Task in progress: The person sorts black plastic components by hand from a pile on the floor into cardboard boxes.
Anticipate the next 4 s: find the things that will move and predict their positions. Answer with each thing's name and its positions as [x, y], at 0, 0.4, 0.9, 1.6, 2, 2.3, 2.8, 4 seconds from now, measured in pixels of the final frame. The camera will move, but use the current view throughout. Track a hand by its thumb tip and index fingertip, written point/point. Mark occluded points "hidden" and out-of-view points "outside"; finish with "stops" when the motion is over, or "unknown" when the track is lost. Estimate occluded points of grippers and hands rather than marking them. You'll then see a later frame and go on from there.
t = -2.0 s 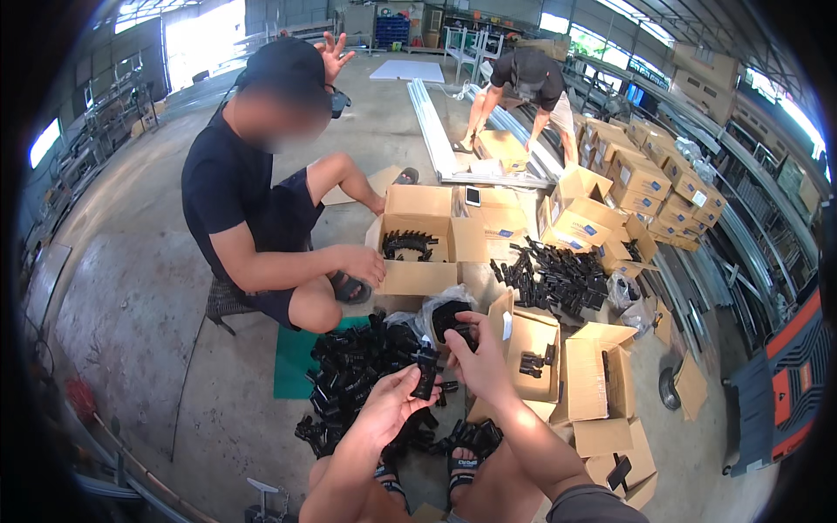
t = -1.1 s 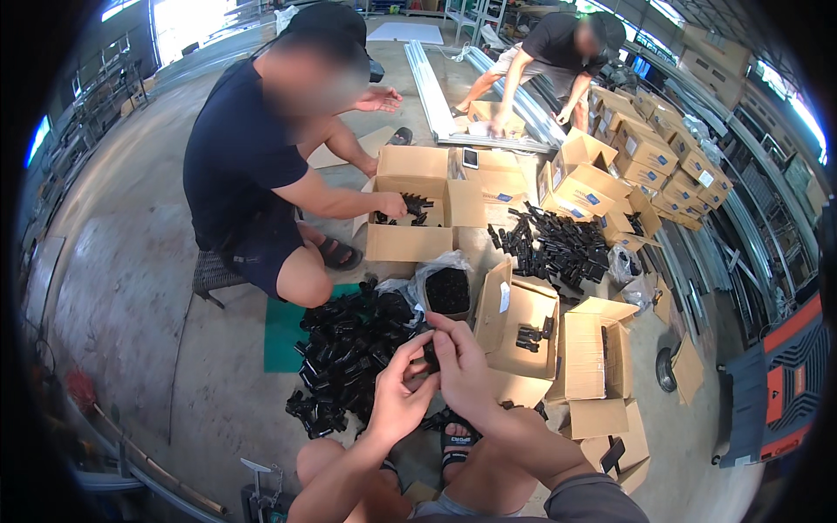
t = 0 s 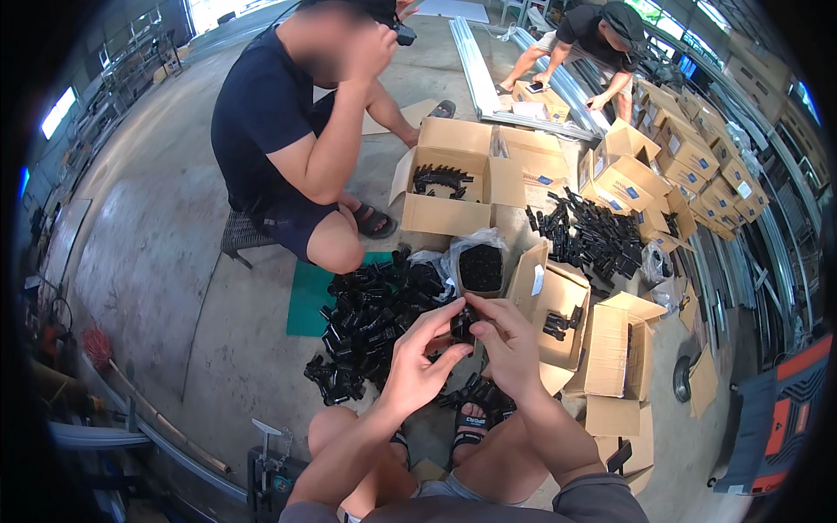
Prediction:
black pipe joint clamp: [462, 324] [461, 328] [462, 332] [461, 336] [404, 318] [414, 321] [406, 317] [444, 328]
left hand: [467, 346]/[457, 300] [462, 355]/[456, 308] [465, 362]/[456, 305] [463, 359]/[461, 311] [401, 312]/[394, 288] [408, 312]/[399, 296] [406, 313]/[391, 297] [452, 346]/[438, 302]
right hand: [474, 325]/[472, 296] [468, 332]/[469, 301] [466, 338]/[469, 307] [465, 344]/[468, 311] [505, 250]/[500, 252] [481, 279]/[480, 278] [476, 289]/[478, 282] [462, 334]/[461, 327]

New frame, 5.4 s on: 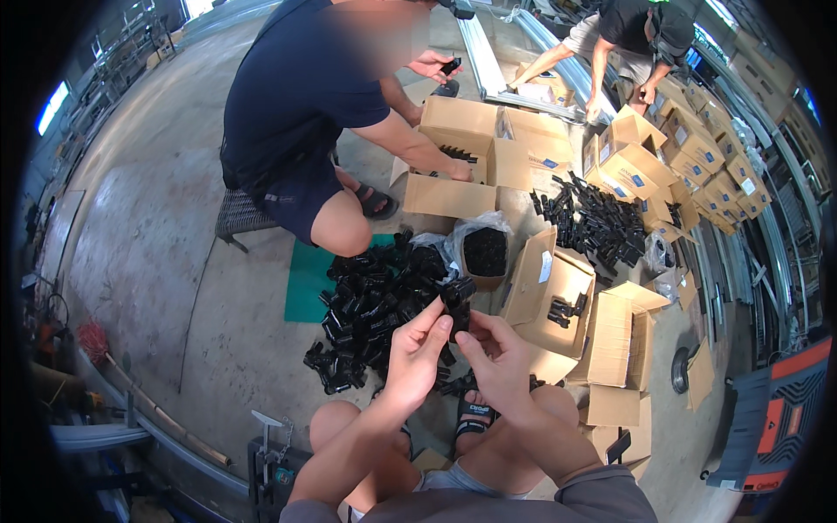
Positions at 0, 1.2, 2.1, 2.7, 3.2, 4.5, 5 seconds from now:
black pipe joint clamp: [456, 301] [391, 296] [390, 294] [421, 295] [446, 299] [453, 301] [454, 297]
left hand: [449, 319]/[454, 293] [379, 300]/[390, 291] [376, 303]/[390, 293] [415, 310]/[418, 284] [442, 314]/[435, 281] [448, 318]/[442, 288] [445, 318]/[441, 287]
right hand: [461, 338]/[466, 312] [440, 259]/[440, 259] [424, 241]/[425, 234] [450, 306]/[450, 290] [467, 311]/[468, 299] [472, 308]/[474, 311] [466, 317]/[471, 316]

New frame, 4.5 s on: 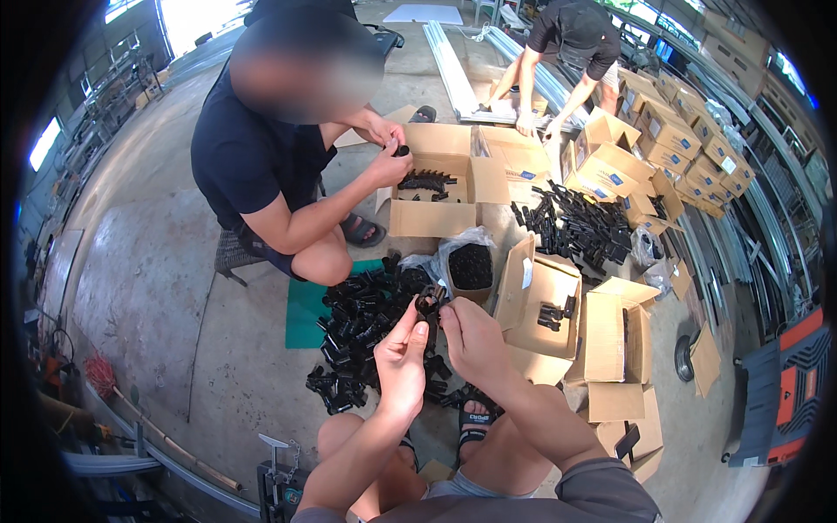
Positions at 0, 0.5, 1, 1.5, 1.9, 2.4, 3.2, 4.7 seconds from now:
black pipe joint clamp: [429, 309] [429, 305] [431, 307] [430, 307] [456, 329] [540, 367] hidden hidden
left hand: [426, 325]/[419, 298] [423, 324]/[418, 298] [426, 326]/[420, 299] [426, 324]/[422, 298] [453, 337]/[448, 310] [466, 354]/[459, 324] [457, 355]/[458, 334] [471, 358]/[470, 328]
right hand: [446, 314]/[449, 316] [440, 322]/[446, 321] [444, 321]/[449, 320] [446, 316]/[449, 321] [460, 306]/[452, 301] [539, 350]/[546, 354] [534, 331]/[545, 313] [566, 299]/[563, 301]

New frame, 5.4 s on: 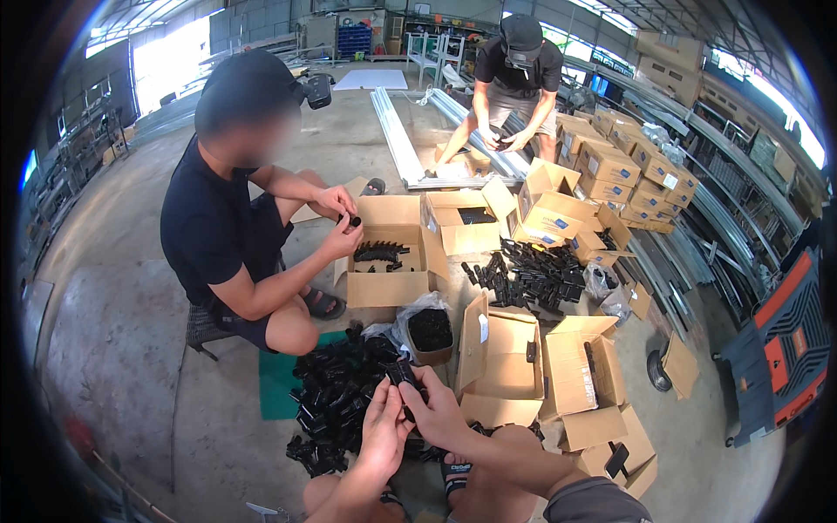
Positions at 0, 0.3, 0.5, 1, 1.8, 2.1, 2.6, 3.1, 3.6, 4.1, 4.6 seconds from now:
black clamp half: [398, 375] [396, 390] [398, 388] [424, 398] [456, 369] [485, 359] [415, 381] [408, 383] [408, 393] [405, 376] [408, 384]
black clamp half: [409, 375] [427, 368] [430, 370] [458, 353] [484, 331] [502, 330] [460, 354] [444, 375] [436, 384] [413, 379] [417, 385]
black clamp half: hidden [417, 410] [417, 408] [431, 411] [503, 368] [515, 388] stops
left hand: [391, 389]/[401, 376] [401, 389]/[409, 379] [404, 387]/[411, 377] [412, 388]/[430, 387] [504, 375]/[498, 355] [484, 375]/[476, 333] [411, 370]/[400, 345] [415, 392]/[399, 355] [403, 378]/[410, 371] [414, 386]/[391, 360] [416, 388]/[394, 357]
right hand: [406, 384]/[408, 375] [427, 373]/[422, 373] [427, 375]/[425, 372] [452, 356]/[454, 355] [490, 329]/[479, 334] [506, 328]/[495, 333] [462, 353]/[453, 355] [429, 381]/[433, 350] [438, 391]/[429, 358] [422, 399]/[417, 379] [426, 403]/[423, 382]

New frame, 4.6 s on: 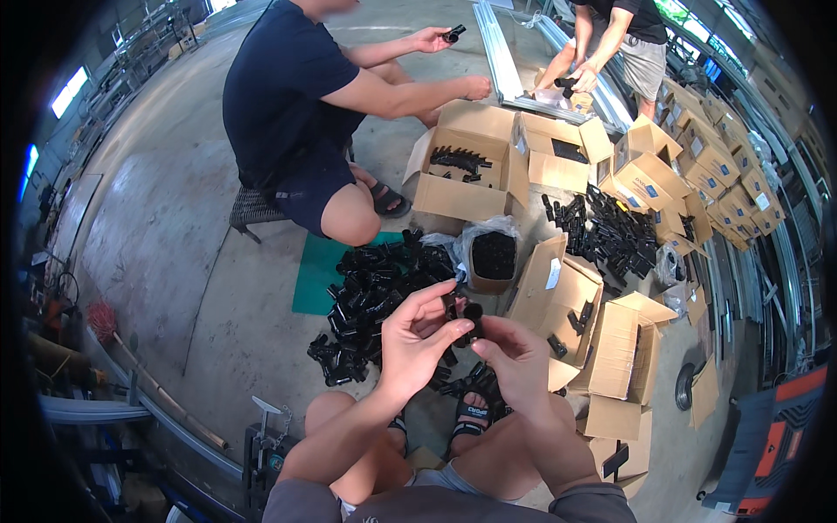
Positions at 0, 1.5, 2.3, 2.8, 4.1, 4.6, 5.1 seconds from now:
black clamp half: [458, 318] [407, 296] [396, 276] [408, 268] [471, 303] [396, 278] [377, 284]
black clamp half: [468, 322] [410, 300] [399, 279] [411, 271] [475, 303] [398, 277] [379, 284]
left hand: [467, 326]/[451, 282] [409, 292]/[391, 265] [398, 274]/[377, 258] [412, 281]/[388, 241] [453, 314]/[447, 285] [385, 284]/[404, 281] [364, 290]/[380, 285]
right hand: [471, 346]/[476, 319] [503, 261]/[507, 241] [488, 268]/[488, 264] [442, 257]/[444, 245] [476, 306]/[466, 309] [469, 237]/[468, 238] [432, 260]/[433, 259]

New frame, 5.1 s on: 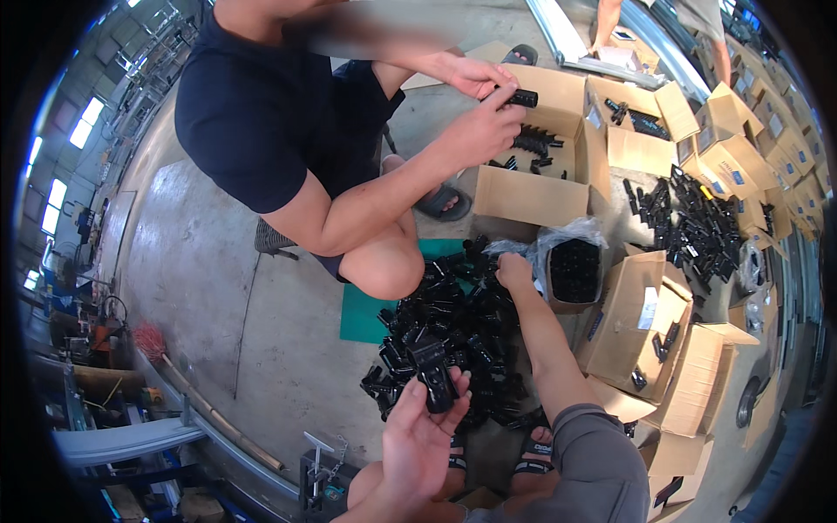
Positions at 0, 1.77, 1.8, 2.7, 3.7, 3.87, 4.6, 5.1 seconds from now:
black clamp half: [433, 371] [529, 397] [530, 396] [531, 397] [528, 402] [534, 401] stops
black clamp half: [435, 371] [533, 397] [534, 396] [535, 397] [532, 402] [538, 402] stops
left hand: [415, 384]/[437, 368] [521, 411]/[524, 378] [522, 410]/[524, 378] [519, 416]/[527, 388] [522, 425]/[519, 387] [527, 430]/[520, 390] [533, 427]/[527, 388] [528, 423]/[527, 388]
right hand: [501, 268]/[501, 265] [553, 418]/[556, 402] [553, 417]/[556, 401] [554, 418]/[558, 406] [551, 425]/[557, 411] [554, 421]/[556, 415] [554, 420]/[556, 413] [578, 403]/[572, 406]

